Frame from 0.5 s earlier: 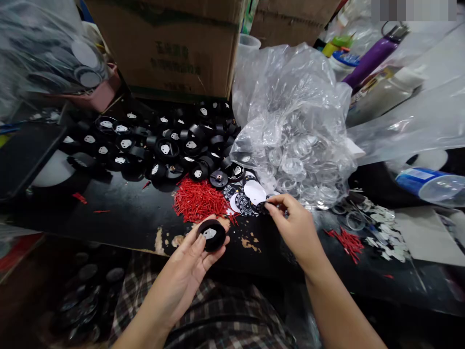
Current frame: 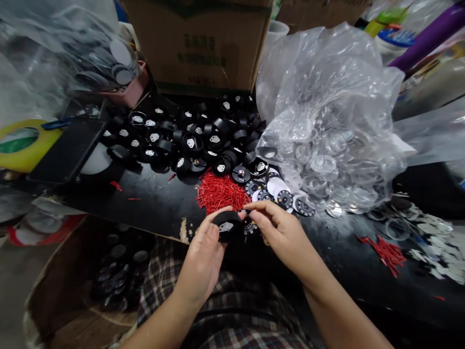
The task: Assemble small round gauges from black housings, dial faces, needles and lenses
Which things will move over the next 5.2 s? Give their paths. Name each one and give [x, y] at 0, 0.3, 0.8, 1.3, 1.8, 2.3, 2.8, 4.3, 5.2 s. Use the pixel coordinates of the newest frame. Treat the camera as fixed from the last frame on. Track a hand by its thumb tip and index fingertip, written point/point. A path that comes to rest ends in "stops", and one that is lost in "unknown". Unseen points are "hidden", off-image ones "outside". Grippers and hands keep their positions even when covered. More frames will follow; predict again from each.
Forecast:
black round gauge housing: [227, 226] [217, 220] [234, 226] [238, 249] [220, 231] [221, 224] [235, 221] [234, 221] [239, 227]
black printed dial face: [251, 224] [244, 216] [240, 230] [240, 258] [222, 232] [223, 224] [236, 220] [238, 223] [239, 227]
small red gauge needle: hidden hidden hidden hidden [251, 213] [243, 227] [236, 226] [237, 220] hidden
left hand: [215, 221]/[229, 210] [209, 217]/[219, 205] [232, 230]/[234, 210] [239, 258]/[245, 236] [220, 231]/[223, 221] [222, 223]/[229, 216] [233, 222]/[230, 205] [235, 223]/[235, 209] [240, 220]/[247, 212]
right hand: [248, 217]/[245, 217] [250, 216]/[251, 216] [243, 220]/[247, 224] [256, 246]/[250, 242] [256, 214]/[256, 220] [248, 226]/[245, 226] [246, 229]/[244, 235] [245, 222]/[243, 230] [251, 222]/[239, 209]

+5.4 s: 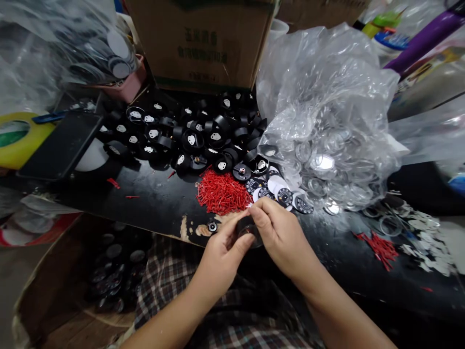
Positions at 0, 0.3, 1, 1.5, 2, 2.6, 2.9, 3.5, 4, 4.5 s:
black round gauge housing: [248, 231] [236, 238] hidden hidden hidden hidden hidden hidden hidden hidden
black round gauge housing: [182, 162] [182, 162] [174, 162] [195, 184] [234, 230] [242, 214] [245, 219] [250, 232] [234, 229] [221, 220]
black printed dial face: hidden hidden hidden [286, 199] [292, 198] [248, 216] [249, 220] [242, 226] [236, 231] [222, 220]
small red gauge needle: hidden hidden hidden hidden hidden hidden hidden hidden [261, 217] [239, 223]
left hand: [252, 233]/[253, 212] [237, 246]/[238, 223] [177, 171]/[166, 156] [195, 188]/[185, 167] [225, 220]/[236, 219] [240, 218]/[241, 201] [243, 221]/[245, 205] [252, 240]/[257, 221] [236, 229]/[237, 216] [218, 218]/[220, 203]
right hand: [251, 209]/[250, 221] [238, 213]/[238, 233] [224, 255]/[230, 271] [276, 208]/[277, 191] [294, 194]/[292, 188] [252, 209]/[253, 212] [251, 211]/[261, 217] [258, 230]/[265, 230] [264, 218]/[265, 222] [243, 225]/[243, 229]

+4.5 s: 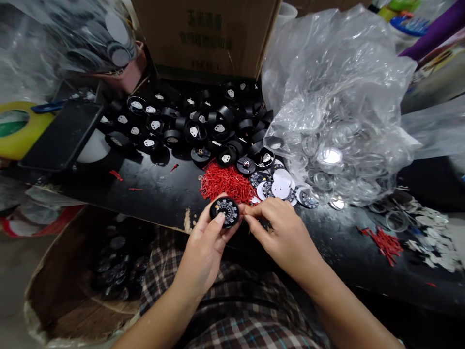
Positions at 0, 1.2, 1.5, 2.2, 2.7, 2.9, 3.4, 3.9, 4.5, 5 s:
black round gauge housing: [225, 212] [231, 196] [225, 202] [198, 196] [222, 194] [218, 200] [227, 210] [238, 207] [207, 193] [206, 197]
black printed dial face: [226, 212] [233, 196] [226, 202] [199, 195] [223, 194] [219, 199] [228, 210] [240, 206] [207, 192] [207, 197]
small red gauge needle: hidden hidden hidden hidden hidden [258, 205] [243, 211] [241, 213] hidden hidden
left hand: [222, 211]/[223, 196] [233, 196]/[232, 187] [223, 202]/[225, 191] [203, 197]/[204, 186] [223, 194]/[221, 184] [220, 198]/[220, 190] [227, 210]/[231, 201] [240, 211]/[241, 196] [207, 192]/[207, 182] [206, 200]/[206, 189]
right hand: [247, 218]/[247, 221] [340, 232]/[338, 236] [255, 206]/[253, 210] [339, 234]/[342, 237] [263, 210]/[250, 201] [266, 207]/[257, 205] [248, 211]/[246, 212] [248, 213]/[246, 222] [338, 234]/[339, 241] [264, 216]/[254, 208]

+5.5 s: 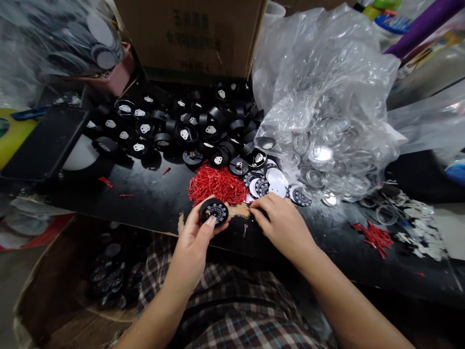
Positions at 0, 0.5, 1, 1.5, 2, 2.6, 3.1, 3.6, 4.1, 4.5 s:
black round gauge housing: [214, 212] [224, 217] [217, 213] [225, 222] [236, 213] [236, 220] [233, 216] [241, 212] [235, 216] [244, 212]
black printed dial face: [215, 212] [225, 217] [217, 213] [227, 223] [238, 212] [239, 224] [238, 216] [237, 216] [236, 216] [245, 212]
small red gauge needle: [248, 207] [243, 217] [248, 218] [244, 220] [240, 219] [237, 226] [237, 217] [251, 214] [233, 212] [244, 210]
clear round lens: hidden hidden hidden hidden hidden hidden hidden hidden [320, 193] [290, 201]
left hand: [213, 217]/[214, 202] [223, 214]/[226, 204] [215, 215]/[216, 200] [222, 222]/[222, 203] [237, 217]/[237, 202] [240, 226]/[243, 213] [239, 222]/[237, 202] [242, 220]/[239, 205] [242, 211]/[239, 205] [231, 206]/[248, 206]
right hand: [255, 210]/[252, 211] [248, 218]/[249, 221] [251, 214]/[254, 224] [250, 220]/[246, 221] [247, 218]/[244, 227] [247, 226]/[250, 239] [247, 223]/[245, 224] [257, 216]/[256, 221] [317, 195]/[311, 188] [297, 203]/[289, 190]

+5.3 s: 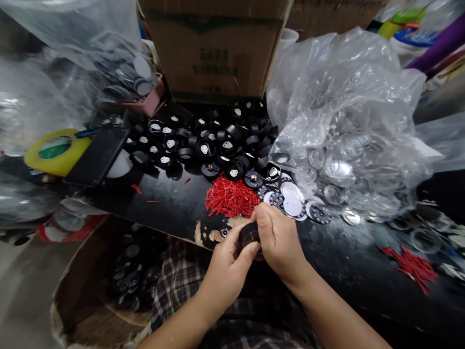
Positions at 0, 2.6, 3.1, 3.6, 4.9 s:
black round gauge housing: hidden hidden [182, 207] [196, 189] [263, 227]
clear plastic bag of lenses: [347, 126] [364, 126] [356, 127] [349, 127] [349, 127]
left hand: [261, 241]/[261, 218] [212, 202]/[188, 174] [193, 200]/[183, 186] [198, 191]/[191, 181] [256, 225]/[255, 209]
right hand: [258, 211]/[255, 231] [317, 160]/[323, 146] unknown

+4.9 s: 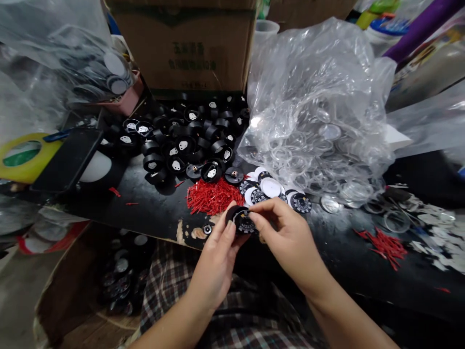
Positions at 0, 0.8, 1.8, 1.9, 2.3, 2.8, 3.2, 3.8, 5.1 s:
black round gauge housing: [239, 220] [222, 229] [214, 225] [213, 217] [231, 223] [232, 229] [230, 225] [241, 217] [253, 230]
black printed dial face: [245, 222] [225, 230] [215, 225] [214, 216] [234, 223] [235, 224] [235, 224] [245, 218] hidden
small red gauge needle: hidden [252, 208] [236, 226] [232, 231] [234, 229] [234, 237] [234, 224] [245, 217] hidden
clear round lens: hidden hidden hidden hidden hidden hidden hidden [298, 166] [255, 236]
left hand: [231, 219]/[232, 203] [225, 232]/[227, 220] [213, 224]/[214, 208] [218, 223]/[214, 205] [234, 231]/[235, 214] [234, 236]/[237, 220] [235, 232]/[234, 209] [241, 223]/[239, 205] [261, 241]/[258, 211]
right hand: [256, 216]/[254, 216] [259, 215]/[253, 214] [241, 227]/[241, 232] [239, 230]/[238, 236] [242, 229]/[242, 239] [243, 235]/[246, 249] [245, 230]/[239, 229] [288, 178]/[286, 170] [260, 204]/[256, 225]

